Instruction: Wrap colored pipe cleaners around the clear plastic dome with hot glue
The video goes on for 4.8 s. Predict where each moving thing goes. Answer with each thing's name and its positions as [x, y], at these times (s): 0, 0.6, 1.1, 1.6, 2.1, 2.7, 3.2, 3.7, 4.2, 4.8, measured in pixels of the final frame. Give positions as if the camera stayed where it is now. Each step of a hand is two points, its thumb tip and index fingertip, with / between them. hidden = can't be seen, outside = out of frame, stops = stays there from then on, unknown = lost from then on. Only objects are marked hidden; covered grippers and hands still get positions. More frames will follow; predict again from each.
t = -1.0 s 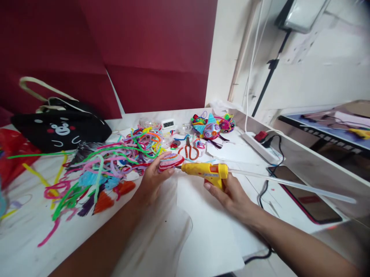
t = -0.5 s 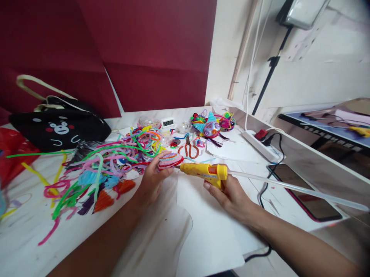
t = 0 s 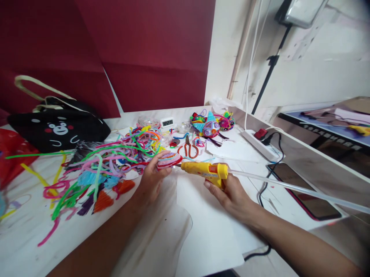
clear plastic dome wrapped with pipe cleaners: [169, 161] [168, 160] [159, 156] [159, 156] [160, 156] [163, 158] stops
yellow hot glue gun: [209, 171] [212, 167] [209, 184] [206, 190] stops
light blue pipe cleaner: hidden hidden [200, 161] [196, 162] [189, 159] [179, 155] [176, 158] hidden hidden [205, 154]
left hand: [173, 167]/[168, 152] [171, 167]/[168, 152] [164, 160]/[158, 146] [164, 161]/[158, 147] [164, 161]/[159, 148] [168, 163]/[162, 149] [168, 163]/[162, 149] stops
right hand: [207, 184]/[210, 185] [208, 180]/[211, 175] [210, 193]/[211, 192] [206, 168]/[203, 170] [186, 156]/[184, 159] [180, 158]/[182, 159] [180, 155]/[182, 162] [176, 160]/[177, 164] [175, 161]/[176, 165] [175, 163]/[176, 167]

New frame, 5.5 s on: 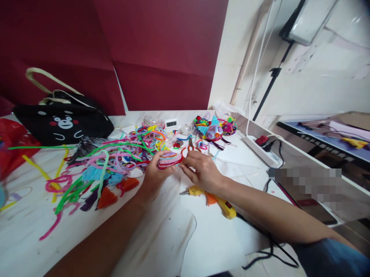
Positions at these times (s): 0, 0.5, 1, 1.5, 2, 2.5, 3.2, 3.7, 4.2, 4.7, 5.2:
clear plastic dome wrapped with pipe cleaners: [170, 159] [169, 159] [171, 160] [174, 163] [179, 165] [181, 166] [184, 169] [185, 170] [188, 173] stops
light blue pipe cleaner: [217, 155] [219, 157] [200, 164] [182, 170] [185, 173] [186, 174] [188, 177] [189, 179] [192, 181] stops
left hand: [177, 166]/[171, 152] [174, 165]/[168, 150] [176, 168]/[171, 150] [179, 171]/[175, 152] [180, 175]/[179, 153] [180, 177]/[181, 154] [179, 180]/[184, 156] [181, 180]/[186, 159] [184, 183]/[190, 163] stops
right hand: [182, 165]/[182, 171] [182, 164]/[182, 165] [183, 164]/[188, 166] [184, 170]/[191, 168] [189, 175]/[195, 170] [191, 176]/[197, 171] [196, 179]/[200, 176] [198, 180]/[201, 177] [199, 183]/[204, 179] stops

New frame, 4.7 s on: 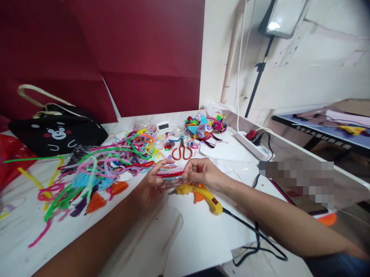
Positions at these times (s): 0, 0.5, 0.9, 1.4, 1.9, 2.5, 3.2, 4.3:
light blue pipe cleaner: [175, 179] [173, 178] [173, 178] [171, 179] [168, 179] [168, 178] [168, 176] [173, 173]
left hand: [164, 181]/[173, 163] [163, 182]/[173, 163] [162, 182]/[172, 162] [162, 182]/[171, 163] [162, 185]/[171, 163] [164, 182]/[171, 163] [165, 178]/[170, 164] [168, 173]/[172, 161]
right hand: [179, 182]/[186, 177] [179, 182]/[186, 176] [179, 179]/[186, 175] [179, 180]/[187, 176] [177, 182]/[187, 177] [178, 179]/[188, 176] [179, 175]/[188, 174] [182, 171]/[185, 173]

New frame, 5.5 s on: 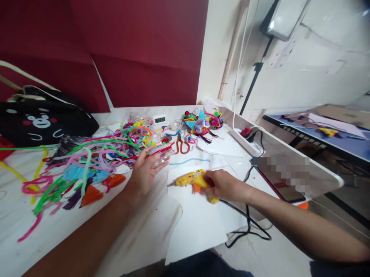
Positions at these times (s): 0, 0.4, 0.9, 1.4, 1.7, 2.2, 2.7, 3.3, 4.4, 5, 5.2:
yellow hot glue gun: [196, 179] [200, 162] [208, 148] [204, 161] [203, 162] [202, 163] [202, 164] [203, 162] [202, 165] [204, 161] [203, 164]
left hand: [160, 154]/[156, 148] [157, 153]/[152, 147] [160, 154]/[153, 147] [166, 158]/[155, 147] stops
right hand: [202, 191]/[207, 187] [208, 174]/[211, 170] [201, 165]/[202, 161] [200, 175]/[196, 170] [198, 175]/[195, 172] [198, 176]/[196, 174] [197, 177]/[196, 176] [199, 175]/[199, 176] [198, 177]/[195, 175] [200, 173]/[202, 177] [199, 176]/[197, 176]

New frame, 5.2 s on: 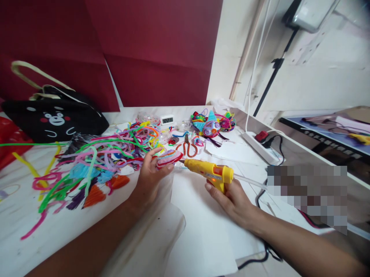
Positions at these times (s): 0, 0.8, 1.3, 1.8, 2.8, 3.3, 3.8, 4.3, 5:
clear plastic dome wrapped with pipe cleaners: [169, 158] [169, 158] [169, 159] [169, 158] [169, 158] [168, 157] [157, 151] [157, 152] [162, 157]
yellow hot glue gun: [212, 172] [213, 172] [214, 169] [213, 173] [216, 169] [218, 162] [203, 179] [197, 188] [197, 188]
left hand: [174, 163]/[162, 149] [174, 163]/[162, 149] [173, 162]/[162, 149] [173, 163]/[162, 149] [171, 164]/[162, 149] [168, 162]/[161, 149] [159, 156]/[151, 145] [160, 157]/[152, 146] [168, 161]/[157, 146]
right hand: [208, 186]/[205, 185] [208, 187]/[208, 187] [210, 183]/[213, 188] [208, 188]/[208, 185] [210, 182]/[211, 187] [211, 174]/[211, 172] [199, 189]/[205, 196] [191, 169]/[187, 169] [189, 163]/[184, 164]

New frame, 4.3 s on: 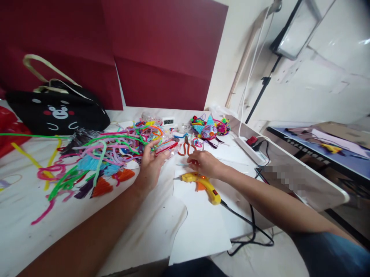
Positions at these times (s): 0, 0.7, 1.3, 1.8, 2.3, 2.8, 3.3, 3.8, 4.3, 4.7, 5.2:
clear plastic dome wrapped with pipe cleaners: [166, 148] [170, 152] [176, 154] [178, 157] [178, 158] [177, 160] [176, 159] [178, 160] [180, 161] stops
light blue pipe cleaner: [188, 164] [191, 156] [225, 148] [225, 149] [224, 150] [223, 151] [204, 162] [206, 161] [194, 167] stops
left hand: [169, 151]/[161, 142] [176, 156]/[165, 143] [183, 161]/[171, 145] [185, 165]/[171, 146] [186, 166]/[171, 146] [185, 168]/[172, 146] [183, 166]/[168, 143] [183, 165]/[171, 144] [184, 168]/[174, 144] stops
right hand: [192, 165]/[189, 165] [195, 157]/[190, 158] [194, 160]/[192, 163] [193, 162]/[193, 165] [192, 163]/[192, 165] [192, 166]/[191, 168] [193, 166]/[192, 169] [193, 165]/[193, 166] [192, 168]/[196, 168] [192, 170]/[196, 167] [193, 171]/[197, 167]

